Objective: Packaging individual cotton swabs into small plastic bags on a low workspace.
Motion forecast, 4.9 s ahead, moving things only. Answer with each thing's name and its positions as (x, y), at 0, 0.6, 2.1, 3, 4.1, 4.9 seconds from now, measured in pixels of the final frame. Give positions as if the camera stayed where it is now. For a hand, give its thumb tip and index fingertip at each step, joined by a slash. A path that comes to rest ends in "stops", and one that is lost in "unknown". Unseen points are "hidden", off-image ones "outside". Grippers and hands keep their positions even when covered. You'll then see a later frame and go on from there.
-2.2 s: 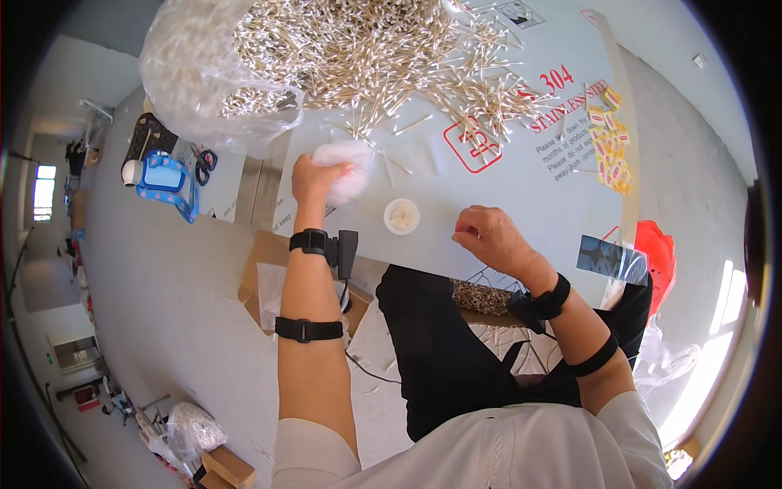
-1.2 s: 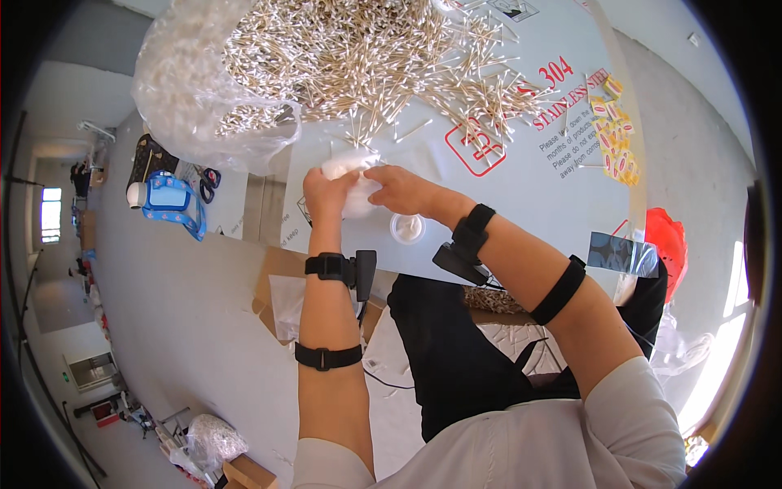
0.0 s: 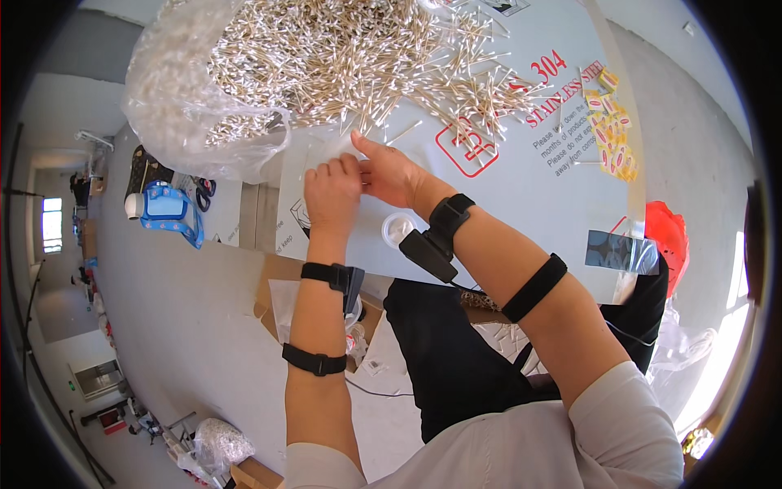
stack of small clear plastic bags: (338, 159) (339, 162) (338, 183) stops
loose handful of cotton swabs: (491, 98) (491, 98) (491, 98) (515, 98) (533, 144) (532, 151)
left hand: (343, 173)/(342, 163) (356, 198)/(351, 169) (545, 261)/(545, 242) (483, 120)/(494, 90) (508, 186)/(512, 155) (501, 201)/(494, 166)
right hand: (349, 140)/(347, 148) (364, 161)/(359, 150) (611, 288)/(610, 290) (578, 263)/(579, 263) (559, 215)/(562, 213) (543, 138)/(547, 143)

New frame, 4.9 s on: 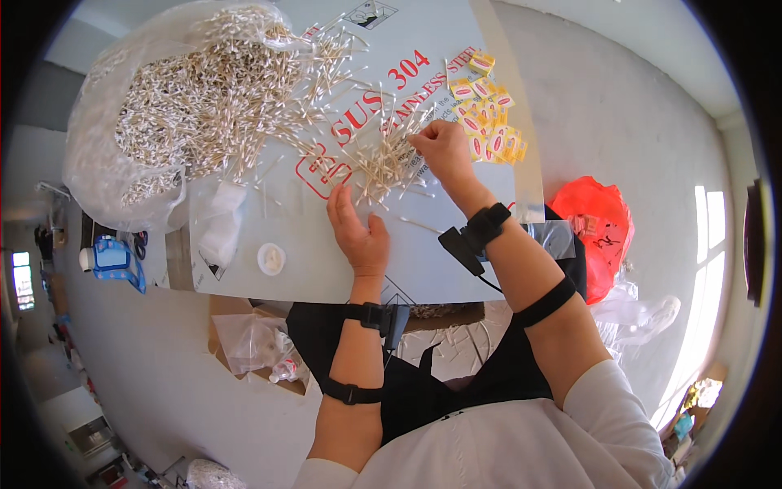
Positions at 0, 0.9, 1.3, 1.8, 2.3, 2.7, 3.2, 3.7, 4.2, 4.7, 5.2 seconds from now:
left hand: (372, 214)/(354, 183) (362, 217)/(351, 186) (361, 217)/(352, 188) (378, 211)/(382, 201) (379, 209)/(382, 202) (379, 209)/(382, 201) (459, 284)/(449, 240) (437, 268)/(458, 245) (424, 264)/(441, 249) (392, 242)/(391, 225) (372, 208)/(363, 205)
right hand: (409, 143)/(418, 147) (425, 241)/(431, 246) (432, 252)/(440, 247) (428, 232)/(433, 231) (436, 170)/(438, 171) (448, 190)/(455, 190) (474, 169)/(475, 168) (498, 308)/(493, 308) (475, 328)/(470, 326) (466, 266)/(472, 258) (438, 207)/(447, 202)

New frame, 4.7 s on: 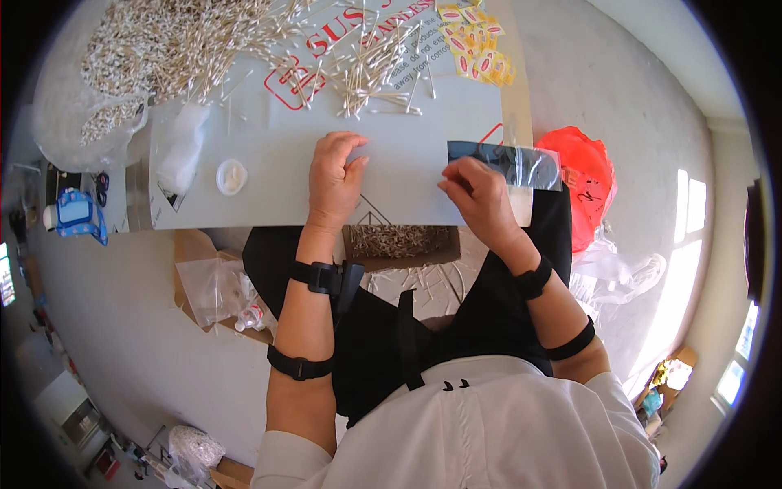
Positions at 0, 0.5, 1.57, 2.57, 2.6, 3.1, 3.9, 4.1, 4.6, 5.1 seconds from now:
left hand: (362, 160)/(362, 140) (341, 124)/(332, 120) (369, 149)/(371, 128) (363, 127)/(366, 107) (364, 129)/(367, 107) (386, 164)/(379, 128) (413, 161)/(387, 111) unknown
right hand: (445, 185)/(451, 177) (414, 125)/(425, 119) (408, 110)/(387, 99) (408, 124)/(413, 112) (410, 120)/(419, 109) (404, 113)/(409, 114) (444, 107)/(439, 100) (448, 112)/(448, 105) (433, 144)/(434, 134) (420, 120)/(417, 113)

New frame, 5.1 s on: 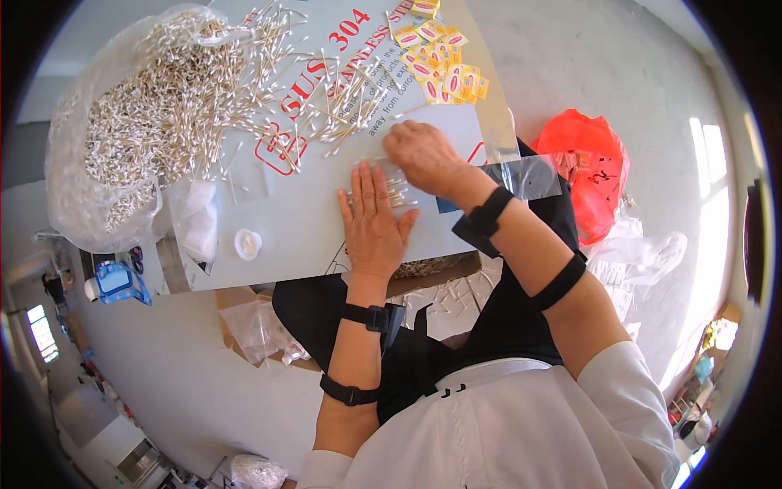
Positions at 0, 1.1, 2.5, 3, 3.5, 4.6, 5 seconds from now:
small bundle of cotton swabs: (385, 187) (402, 181) (408, 186) (402, 189) (409, 191) (414, 182) (416, 180)
left hand: (417, 206)/(378, 167) (365, 175)/(351, 150) (426, 205)/(395, 163) (358, 165)/(347, 137) (415, 201)/(388, 148) (421, 208)/(390, 156) unknown
right hand: (409, 153)/(404, 147) (427, 140)/(417, 125) (427, 120)/(420, 105) (410, 148)/(404, 136) (442, 140)/(430, 127) (463, 166)/(462, 158) (451, 195)/(450, 192)

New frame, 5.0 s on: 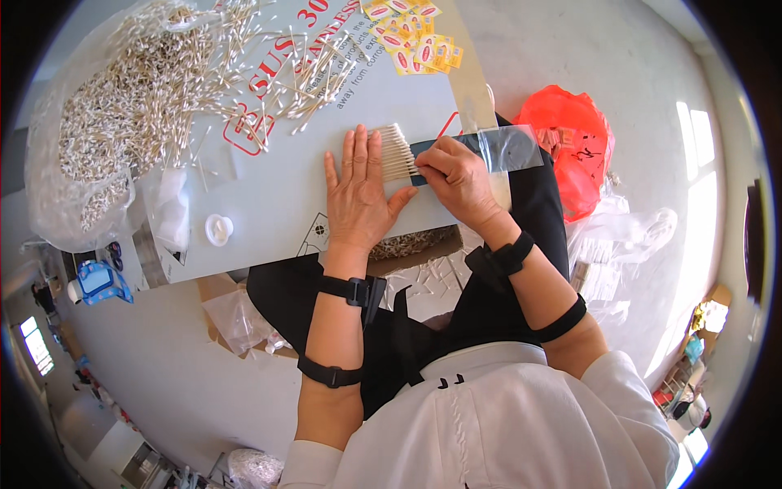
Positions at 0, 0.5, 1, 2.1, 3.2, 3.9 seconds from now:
right hand: (424, 168)/(423, 165) (422, 165)/(419, 158) (421, 168)/(419, 163) (415, 151)/(411, 147) (389, 118)/(385, 110) (409, 131)/(411, 121)

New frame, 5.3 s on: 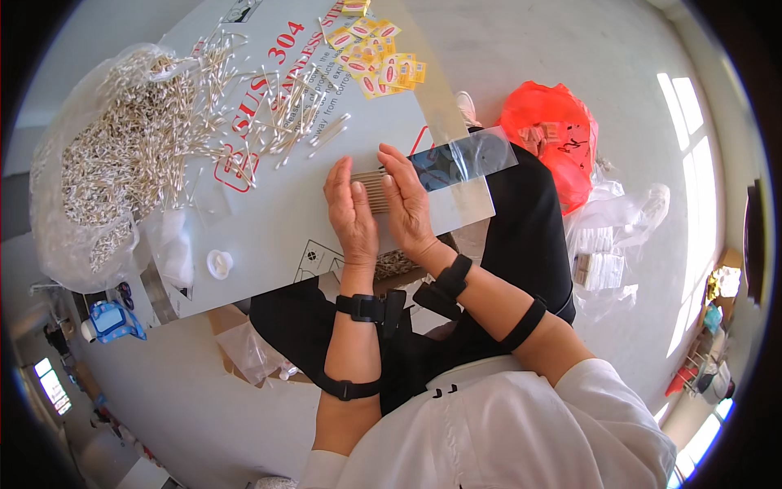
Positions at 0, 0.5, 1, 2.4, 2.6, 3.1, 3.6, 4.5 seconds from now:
small bundle of cotton swabs: (371, 192) (417, 171) (422, 168) (425, 170) (427, 171) (432, 173) stops
left hand: (355, 181)/(348, 160) (406, 166)/(397, 146) (425, 179)/(410, 141) (435, 192)/(413, 148) (436, 194)/(418, 149) (436, 193)/(428, 150) (438, 192)/(425, 149) (447, 194)/(427, 147)
right hand: (386, 178)/(381, 155) (430, 151)/(423, 133) (440, 143)/(428, 125) (453, 163)/(461, 157) (456, 161)/(462, 161) (459, 156)/(467, 157) (450, 173)/(442, 142) (455, 163)/(457, 162)

